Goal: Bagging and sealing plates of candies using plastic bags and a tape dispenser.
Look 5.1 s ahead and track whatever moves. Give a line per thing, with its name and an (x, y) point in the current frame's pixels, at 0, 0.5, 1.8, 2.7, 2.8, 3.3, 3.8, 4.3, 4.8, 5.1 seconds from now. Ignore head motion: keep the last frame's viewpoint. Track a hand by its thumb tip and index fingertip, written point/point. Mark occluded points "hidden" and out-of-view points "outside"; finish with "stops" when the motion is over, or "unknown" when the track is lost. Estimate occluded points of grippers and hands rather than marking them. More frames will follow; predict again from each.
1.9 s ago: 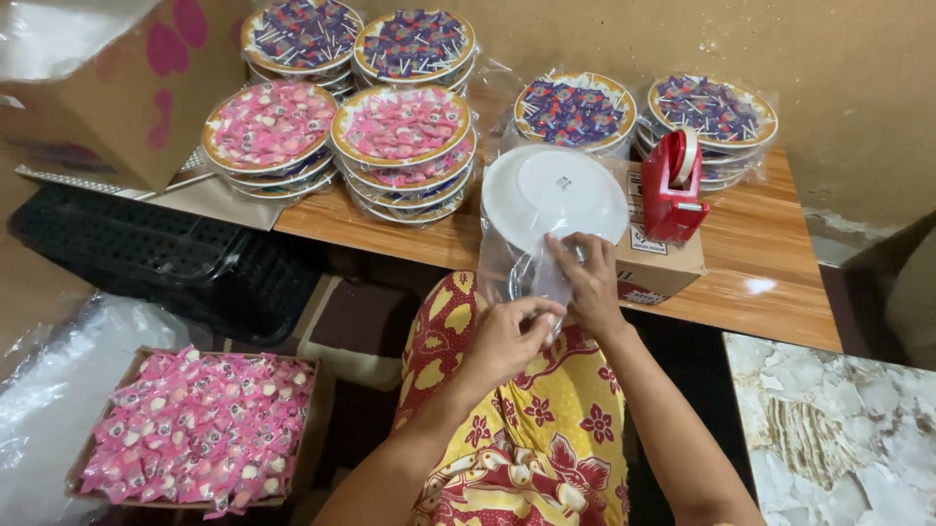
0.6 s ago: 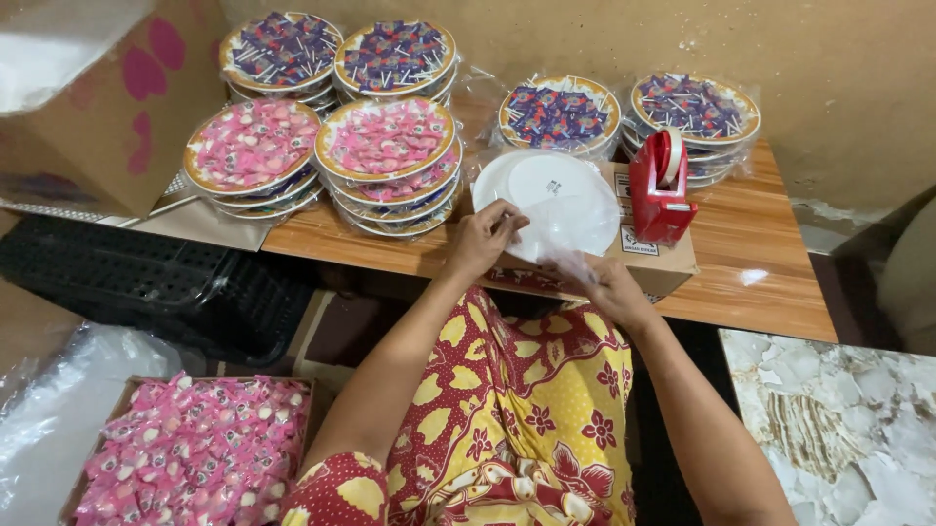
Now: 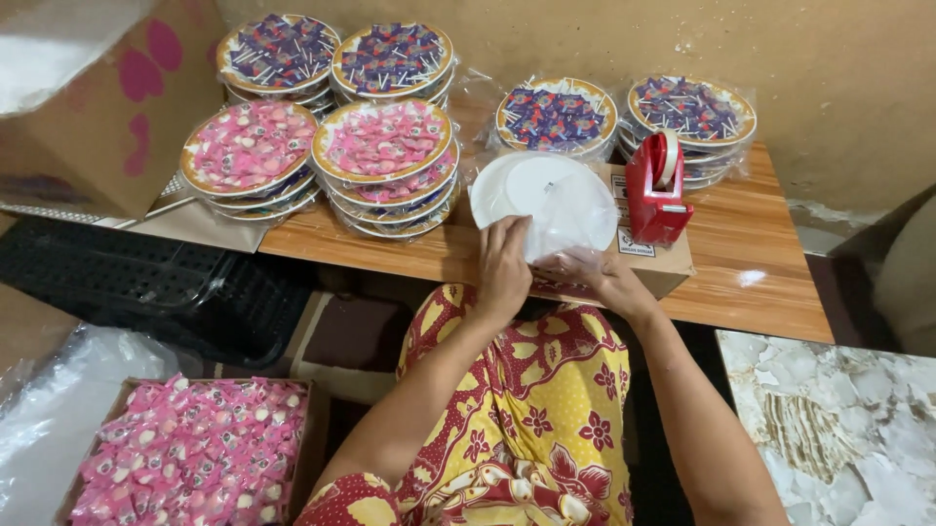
left hand: (521, 237)/(533, 219) (542, 267)/(556, 240) (565, 256)/(560, 242) (571, 203)/(571, 214) (570, 210)/(561, 217) (572, 231)/(575, 225) (558, 223)/(576, 228) (565, 229)/(561, 232) (554, 248)/(558, 234) (552, 233)/(553, 236)
right hand: (553, 261)/(538, 267) (571, 260)/(564, 266) (674, 187)/(658, 145) (598, 208)/(598, 205) (605, 207)/(620, 191) (592, 247)/(594, 226) (596, 231)/(592, 223) (589, 242)/(593, 238) (582, 253)/(582, 239) (582, 248)/(582, 242)

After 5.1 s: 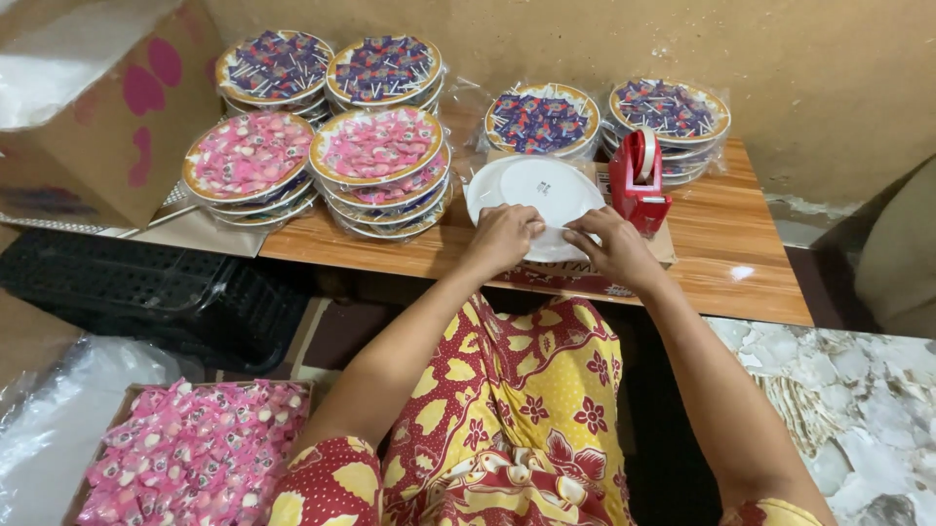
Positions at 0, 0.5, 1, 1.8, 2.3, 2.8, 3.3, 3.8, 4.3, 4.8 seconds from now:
left hand: (540, 226)/(541, 229) (532, 247)/(539, 238) (516, 222)/(505, 229) (537, 226)/(528, 210) (535, 216)/(542, 200) (543, 220)/(541, 211) stops
right hand: (568, 239)/(568, 233) (560, 255)/(560, 240) (557, 236)/(562, 232) (564, 228)/(572, 229) (558, 227)/(570, 227) (582, 213)/(588, 217) (657, 192)/(666, 193) (660, 189)/(665, 195) (657, 207)/(661, 210) (649, 209)/(650, 220)

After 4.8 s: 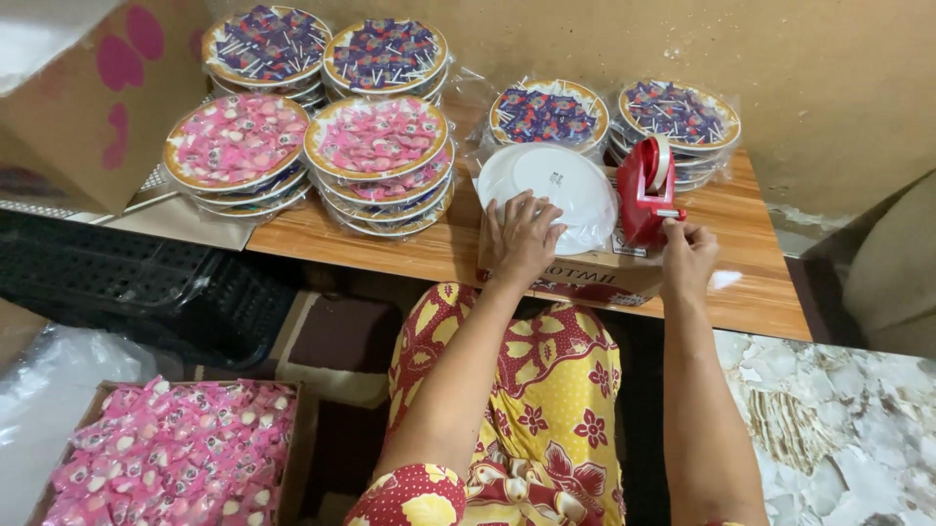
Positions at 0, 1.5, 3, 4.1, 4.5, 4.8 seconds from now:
white plate in clear plastic bag: (547, 197) (544, 196) (539, 196) (534, 214) (533, 231) (549, 235)
left hand: (562, 226)/(559, 216) (550, 224)/(549, 216) (549, 204)/(529, 196) (526, 220)/(504, 195) (516, 242)/(507, 221) (518, 229)/(518, 219)
right hand: (665, 222)/(665, 232) (561, 230)/(564, 221) (585, 219)/(580, 206) (586, 218)/(584, 202) (566, 249)/(569, 236) (570, 267)/(575, 250)

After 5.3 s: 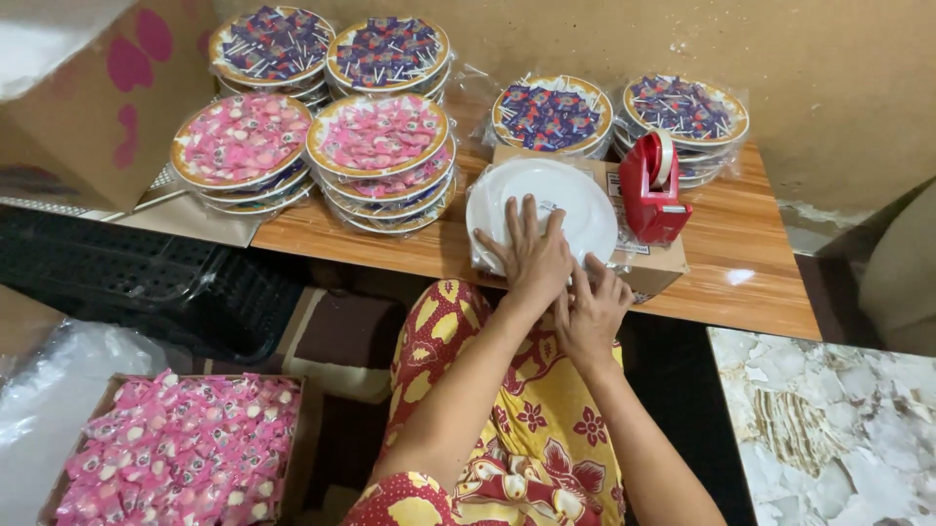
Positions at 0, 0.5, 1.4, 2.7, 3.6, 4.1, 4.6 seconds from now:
white plate in clear plastic bag: (541, 218) (545, 217) (546, 202) stops
left hand: (559, 238)/(561, 218) (534, 225)/(559, 211) (540, 214)/(553, 206) (540, 247)/(548, 242) (538, 235)/(529, 237) (546, 235)/(539, 223) (547, 235)/(542, 225)
right hand: (559, 283)/(568, 257) (609, 282)/(615, 242) (564, 267)/(560, 256) (562, 250)/(563, 238) (561, 241)/(578, 248) (576, 239)/(594, 245) (709, 196)/(704, 199)

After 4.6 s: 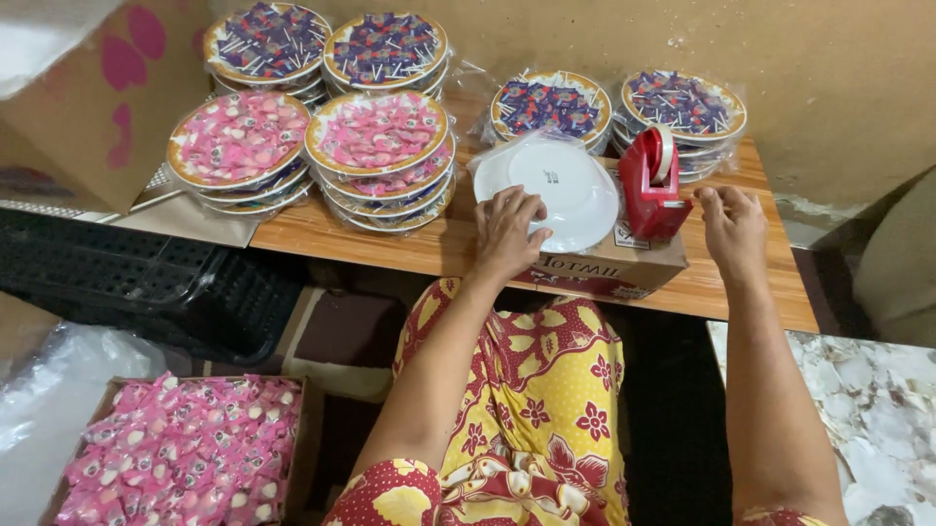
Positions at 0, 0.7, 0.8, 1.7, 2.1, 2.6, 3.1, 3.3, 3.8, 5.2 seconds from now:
white plate in clear plastic bag: (546, 193) (545, 191) (544, 192) (544, 192) (544, 192) (545, 192) (544, 192) (543, 191) (544, 192) (547, 215)
left hand: (547, 230)/(542, 219) (548, 229)/(542, 222) (548, 229)/(542, 223) (547, 229)/(541, 224) (546, 229)/(540, 223) (547, 228)/(541, 223) (547, 230)/(539, 225) (547, 230)/(538, 224) (546, 228)/(538, 224) (522, 218)/(513, 170)
right hand: (707, 188)/(702, 192) (676, 192)/(682, 199) (676, 193)/(682, 201) (678, 211)/(681, 214) (678, 210)/(681, 216) (674, 216)/(676, 221) (574, 242)/(566, 238) (562, 238)/(557, 236) (558, 234)/(572, 214) (613, 239)/(608, 215)

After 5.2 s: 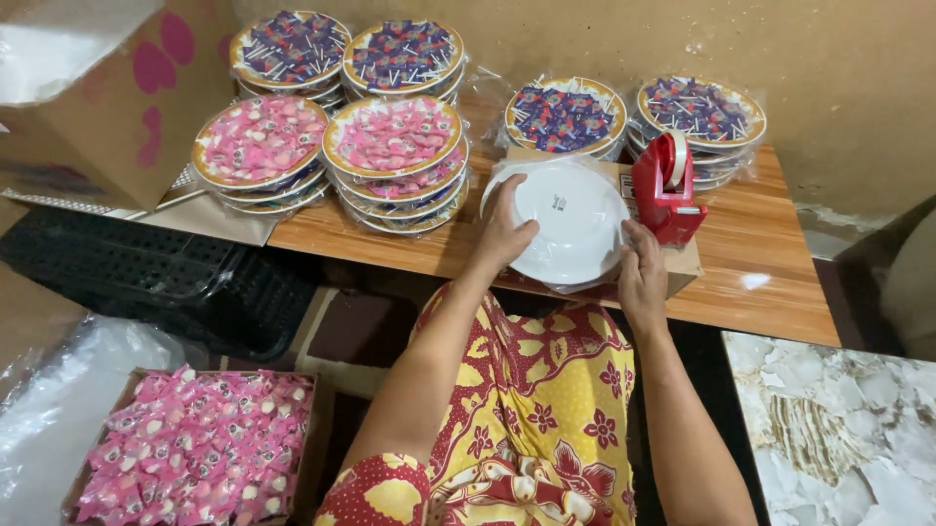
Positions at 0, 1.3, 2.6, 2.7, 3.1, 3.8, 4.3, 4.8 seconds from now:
white plate in clear plastic bag: (559, 222) (558, 194) stops
left hand: (534, 224)/(526, 176) (545, 232)/(570, 205) (560, 231)/(554, 234) (550, 231)/(550, 227) (550, 243)/(553, 235) (556, 231)/(545, 235) (556, 232)/(547, 234) (562, 232)/(556, 227)
right hand: (625, 248)/(621, 223) (593, 255)/(587, 243) (575, 241)/(580, 231) (576, 242)/(581, 235) (569, 255)/(567, 237) (578, 234)/(589, 236) (574, 241)/(581, 239) (587, 241)/(592, 236)

